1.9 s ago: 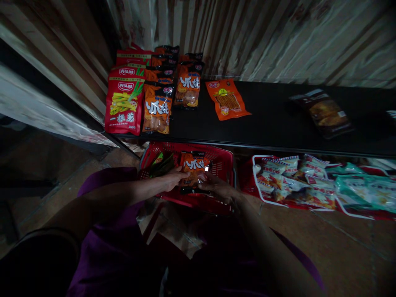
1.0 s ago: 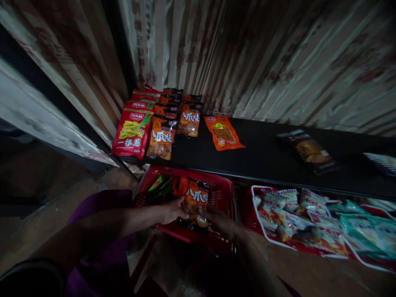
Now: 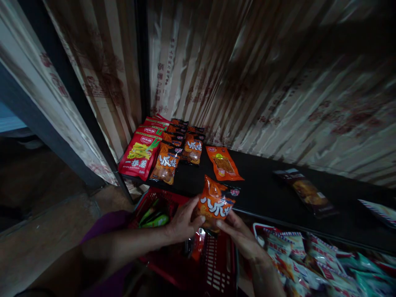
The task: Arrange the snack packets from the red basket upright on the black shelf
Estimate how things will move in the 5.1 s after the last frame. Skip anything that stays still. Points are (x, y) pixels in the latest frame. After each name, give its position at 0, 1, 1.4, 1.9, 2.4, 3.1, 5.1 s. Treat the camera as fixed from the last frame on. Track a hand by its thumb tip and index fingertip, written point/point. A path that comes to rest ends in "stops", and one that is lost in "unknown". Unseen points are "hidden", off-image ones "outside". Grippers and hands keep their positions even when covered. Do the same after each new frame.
orange and black snack packet: (215, 205) (201, 165) (197, 158) stops
left hand: (204, 217)/(204, 195) (192, 174)/(190, 160) (191, 170)/(188, 154) (191, 173)/(188, 157) (191, 177)/(188, 160) (190, 177)/(186, 159) (192, 158)/(185, 150)
right hand: (217, 219)/(213, 202) (200, 177)/(204, 168) (197, 168)/(201, 161) (195, 166)/(199, 161) (196, 166)/(201, 161) (197, 159)/(198, 157) (198, 159)/(199, 156)

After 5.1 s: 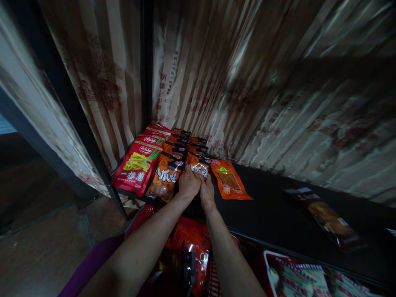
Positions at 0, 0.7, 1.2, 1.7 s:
left hand: (194, 172)/(186, 163) (196, 179)/(191, 164) (189, 218)/(193, 196) (190, 221)/(193, 197)

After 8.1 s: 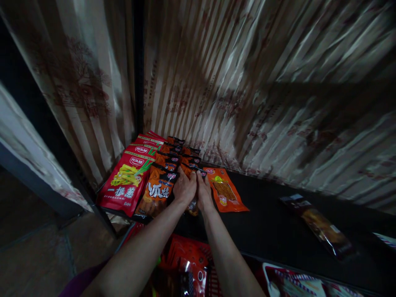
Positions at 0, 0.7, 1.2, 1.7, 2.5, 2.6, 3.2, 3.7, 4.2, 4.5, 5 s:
orange and black snack packet: (194, 188) (192, 193) (192, 195) (190, 192) (188, 196) (185, 195) stops
left hand: (192, 172)/(179, 168) (189, 175)/(180, 170) (192, 175)/(176, 168) (194, 208)/(183, 187) (169, 210)/(172, 191) (154, 203)/(157, 186) (150, 201)/(147, 184) (150, 194)/(146, 178) (150, 191)/(145, 177) (150, 191)/(146, 177) (152, 185)/(149, 171)
right hand: (196, 174)/(199, 170) (194, 175)/(193, 174) (201, 180)/(206, 177) (200, 191)/(204, 184) (202, 200)/(205, 187) (193, 203)/(195, 187) (159, 191)/(167, 179) (160, 186)/(172, 177) (158, 185)/(172, 176) (158, 184)/(173, 175) (165, 179)/(176, 171)

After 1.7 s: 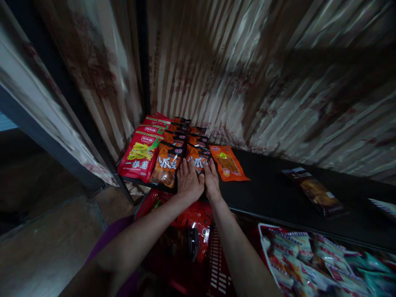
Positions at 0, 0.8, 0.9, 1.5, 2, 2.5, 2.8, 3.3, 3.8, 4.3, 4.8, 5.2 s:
left hand: (201, 176)/(191, 160) (180, 176)/(182, 161) (167, 170)/(169, 158) (164, 170)/(159, 157) (163, 165)/(158, 153) (162, 163)/(157, 152) (163, 162)/(158, 152) (164, 158)/(160, 147) (164, 158)/(159, 147) (164, 159)/(159, 148) stops
right hand: (206, 163)/(210, 158) (208, 167)/(211, 158) (200, 169)/(202, 158) (171, 161)/(177, 153) (171, 157)/(181, 151) (170, 157)/(181, 151) (170, 156)/(182, 150) (175, 152)/(184, 147) (176, 153)/(184, 149) (172, 153)/(183, 150) (184, 166)/(192, 155) (173, 186)/(179, 174)

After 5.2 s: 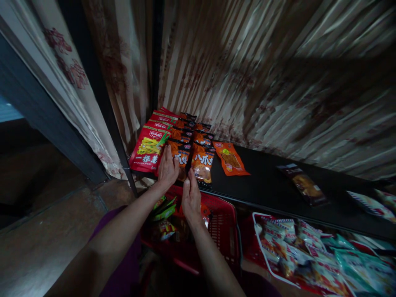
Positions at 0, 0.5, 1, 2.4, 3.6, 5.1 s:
left hand: (177, 158)/(170, 146) (177, 158)/(171, 145) (183, 161)/(177, 147) (187, 164)/(185, 149) (185, 171)/(186, 154) (186, 168)/(186, 153)
right hand: (188, 180)/(191, 169) (200, 186)/(204, 173) (197, 169)/(204, 157) (193, 167)/(198, 156) (198, 168)/(200, 157) (197, 168)/(200, 156)

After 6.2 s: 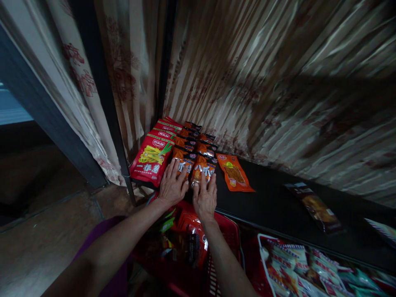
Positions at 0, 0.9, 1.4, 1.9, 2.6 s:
left hand: (186, 182)/(188, 167) (187, 185)/(191, 169) (187, 185)/(191, 169) (188, 184)/(190, 168) (199, 214)/(208, 202)
right hand: (196, 184)/(203, 173) (197, 188)/(202, 175) (198, 189)/(203, 176) (206, 191)/(212, 179) (204, 211)/(207, 193)

